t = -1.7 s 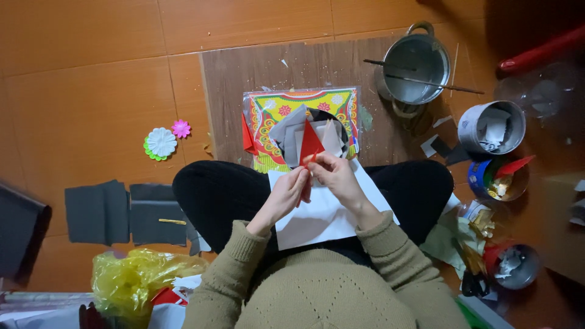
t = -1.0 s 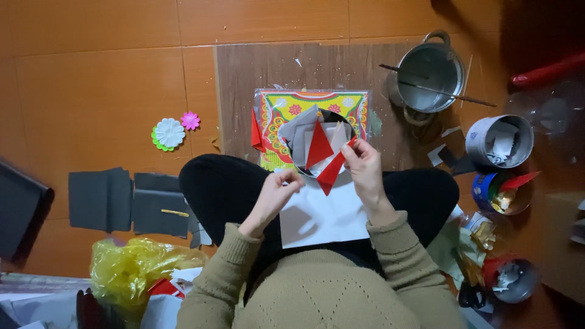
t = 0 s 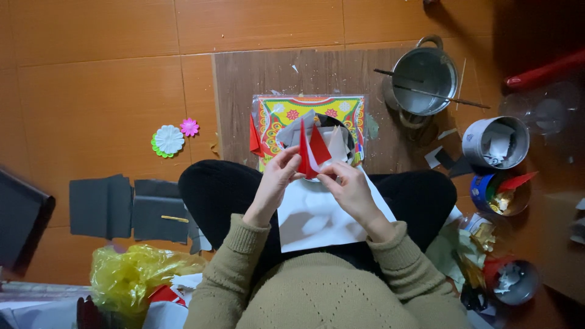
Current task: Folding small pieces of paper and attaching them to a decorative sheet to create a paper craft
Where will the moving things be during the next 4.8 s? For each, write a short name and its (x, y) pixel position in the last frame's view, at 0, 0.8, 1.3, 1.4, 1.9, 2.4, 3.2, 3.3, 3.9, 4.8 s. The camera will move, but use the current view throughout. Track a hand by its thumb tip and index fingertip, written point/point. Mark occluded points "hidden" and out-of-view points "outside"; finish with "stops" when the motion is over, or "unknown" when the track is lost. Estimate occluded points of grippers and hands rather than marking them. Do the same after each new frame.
red paper triangle: (306, 160) (304, 160) (303, 168) (286, 160) (269, 148) (252, 126) (256, 136) stops
red paper triangle: (319, 146) (319, 146) (319, 146) (319, 146) (319, 146) (311, 153) (305, 179) (307, 181) (308, 179) (313, 156)
left hand: (301, 156)/(302, 147) (304, 162)/(302, 155) (300, 170)/(297, 165) (283, 162)/(282, 157) (266, 151)/(265, 146) (262, 141)/(264, 138) (307, 161)/(307, 156) (309, 160)/(310, 156) (311, 163)/(312, 162) (294, 156)/(294, 144)
right hand: (318, 175)/(318, 175) (316, 178)/(316, 177) (313, 181)/(329, 190) (325, 171)/(337, 184) (309, 164)/(309, 166) (317, 149)/(321, 146) (306, 153)/(308, 153) (306, 153)/(308, 153) (314, 150)/(314, 150) (331, 140)/(334, 139)

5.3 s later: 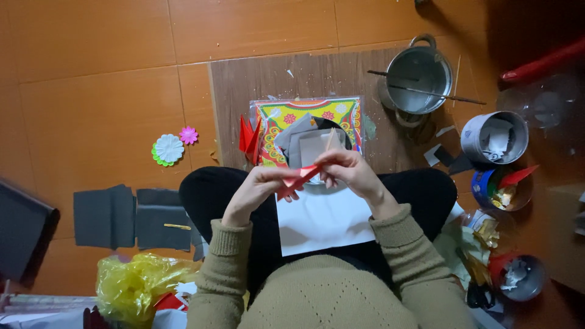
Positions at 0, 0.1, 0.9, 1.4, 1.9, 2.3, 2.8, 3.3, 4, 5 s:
red paper triangle: (298, 180) (300, 185) (306, 186) (308, 184) (310, 180) (307, 177) (319, 174) (316, 178) (312, 163) (299, 157)
left hand: (284, 188)/(300, 175) (290, 198)/(299, 194) (314, 176)/(315, 190) (313, 171)/(316, 186) (311, 167)/(316, 189) (311, 161)/(312, 159) (312, 185)/(313, 183) (321, 176)/(320, 176) (314, 160)/(313, 161) (298, 156)/(299, 154)
right hand: (324, 168)/(316, 164) (326, 171)/(317, 169) (311, 160)/(308, 159) (315, 152)/(312, 152) (326, 143)/(313, 145) (311, 153)/(312, 153) (324, 144)/(327, 147) (320, 149)/(323, 151) (317, 163)/(319, 164) (309, 175)/(305, 172)

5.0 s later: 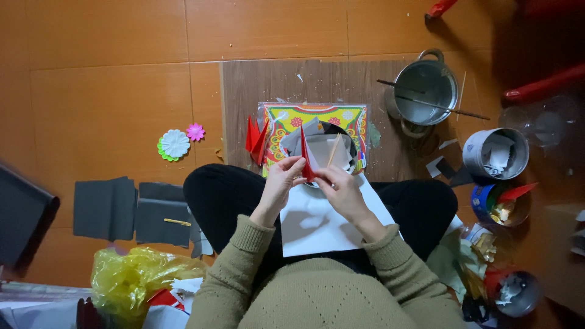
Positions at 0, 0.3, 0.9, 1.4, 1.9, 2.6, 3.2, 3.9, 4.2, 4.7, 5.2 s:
red paper triangle: (305, 160) (309, 162) (249, 147) (255, 140) stops
white-backed paper triangle: hidden (313, 163) (280, 154) (273, 150) stops
stack of grey and white paper cards: (318, 148) (318, 148) (318, 148) (318, 148) (323, 150) (321, 148) (324, 159) (333, 178) (328, 181) (313, 185) (319, 186)
black paper sheet: (334, 129) (334, 129) (334, 129) (334, 129) (334, 129) (334, 129) (334, 129) (334, 129) (309, 144) (321, 123) (164, 213)
left hand: (304, 159)/(305, 157) (304, 164)/(305, 164) (238, 148)/(238, 146) (246, 141)/(245, 139) (305, 160)/(305, 149) (300, 158)/(302, 151) (316, 177)/(315, 169) (323, 191)/(333, 179) (321, 191)/(333, 179) (319, 190)/(327, 181) (325, 220)/(328, 184)
right hand: (315, 178)/(311, 174) (312, 182)/(321, 182) (286, 160)/(297, 166) (329, 142)/(329, 143) (342, 168)/(336, 164) (335, 156)/(329, 143) (334, 151)/(324, 141) (351, 155)/(339, 150) (322, 137)/(321, 129) (352, 112)/(353, 102) (185, 198)/(183, 189)

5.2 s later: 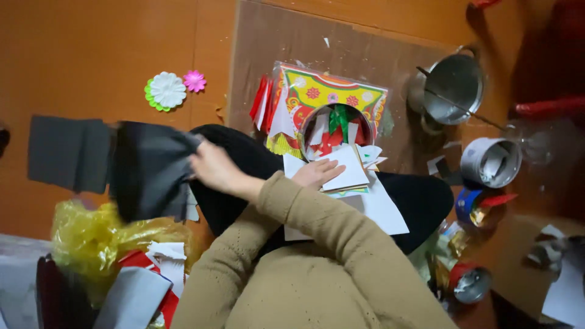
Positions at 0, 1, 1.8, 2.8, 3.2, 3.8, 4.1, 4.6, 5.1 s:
stack of grey and white paper cards: (344, 171) (347, 178) (347, 182) (347, 182) (347, 183) (346, 184) (345, 184) (344, 185) (348, 182)
bunch of red and white paper scraps: (327, 135) (333, 136) (337, 138) (361, 121) (378, 95) (192, 171) (157, 255) (152, 272) (152, 272)
left hand: (333, 204)/(343, 167) (334, 180)/(349, 172) (334, 185)/(346, 179) (338, 188)/(348, 179) (335, 188)/(348, 178) (324, 180)/(328, 177) (298, 180)/(304, 174) (335, 191)/(346, 182) (333, 192)/(347, 181)
right hand: (187, 159)/(184, 147) (344, 141)/(351, 143) (354, 137)/(354, 135) (396, 129)/(386, 117) (395, 102)/(397, 97) (205, 176)/(201, 162) (157, 273)/(145, 253) (331, 123)/(327, 116) (342, 120)/(333, 113)

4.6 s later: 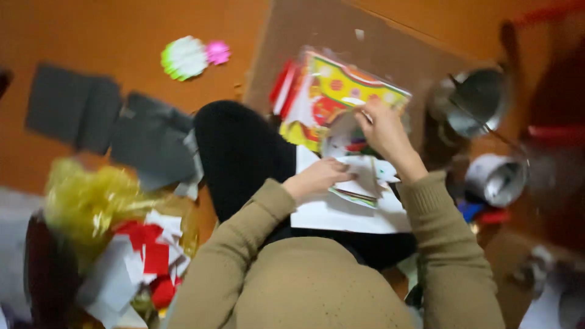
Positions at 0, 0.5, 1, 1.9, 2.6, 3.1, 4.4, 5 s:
small red paper strip: hidden hidden hidden (402, 137) (369, 154) (352, 150) hidden hidden
left hand: (345, 185)/(357, 178) (345, 186)/(361, 177) (331, 185)/(364, 176) (333, 184)/(359, 177) (335, 185)/(356, 177) (345, 191)/(357, 180) (354, 174)/(355, 174) (352, 177)/(354, 174)
right hand: (355, 116)/(352, 109) (364, 114)/(357, 106) (370, 120)/(367, 109) (420, 151)/(420, 150) (392, 153)/(390, 151) (347, 144)/(346, 132) (369, 155)/(370, 149) (371, 148)/(364, 123)

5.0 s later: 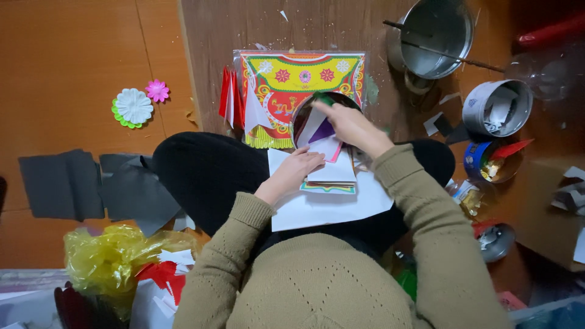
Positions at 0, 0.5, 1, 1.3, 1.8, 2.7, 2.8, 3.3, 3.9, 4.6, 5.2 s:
stack of grey and white paper cards: (331, 171) (328, 171) (334, 173) (332, 173) (334, 173) (335, 157) (337, 158) (346, 188) stops
long red paper offcut: hidden hidden hidden hidden (350, 117) (363, 101) (357, 98) (324, 115) (299, 133) (309, 155) (289, 136)
left hand: (322, 167)/(324, 163) (322, 166)/(323, 166) (322, 168)/(321, 165) (319, 169)/(320, 165) (322, 167)/(320, 164) (320, 146)/(311, 134) (317, 146)/(309, 136) (307, 150)/(300, 141) (288, 122)/(285, 112) (292, 119)/(297, 136) (260, 104)/(267, 112)
right hand: (334, 130)/(317, 108) (336, 132)/(343, 135) (329, 110)/(322, 105) (321, 106)/(320, 107) (357, 105)/(357, 96) (368, 112)/(366, 108) (366, 110)/(365, 106) (334, 121)/(332, 124) (319, 142)/(320, 143) (311, 146)/(306, 130) (309, 153)/(308, 152)

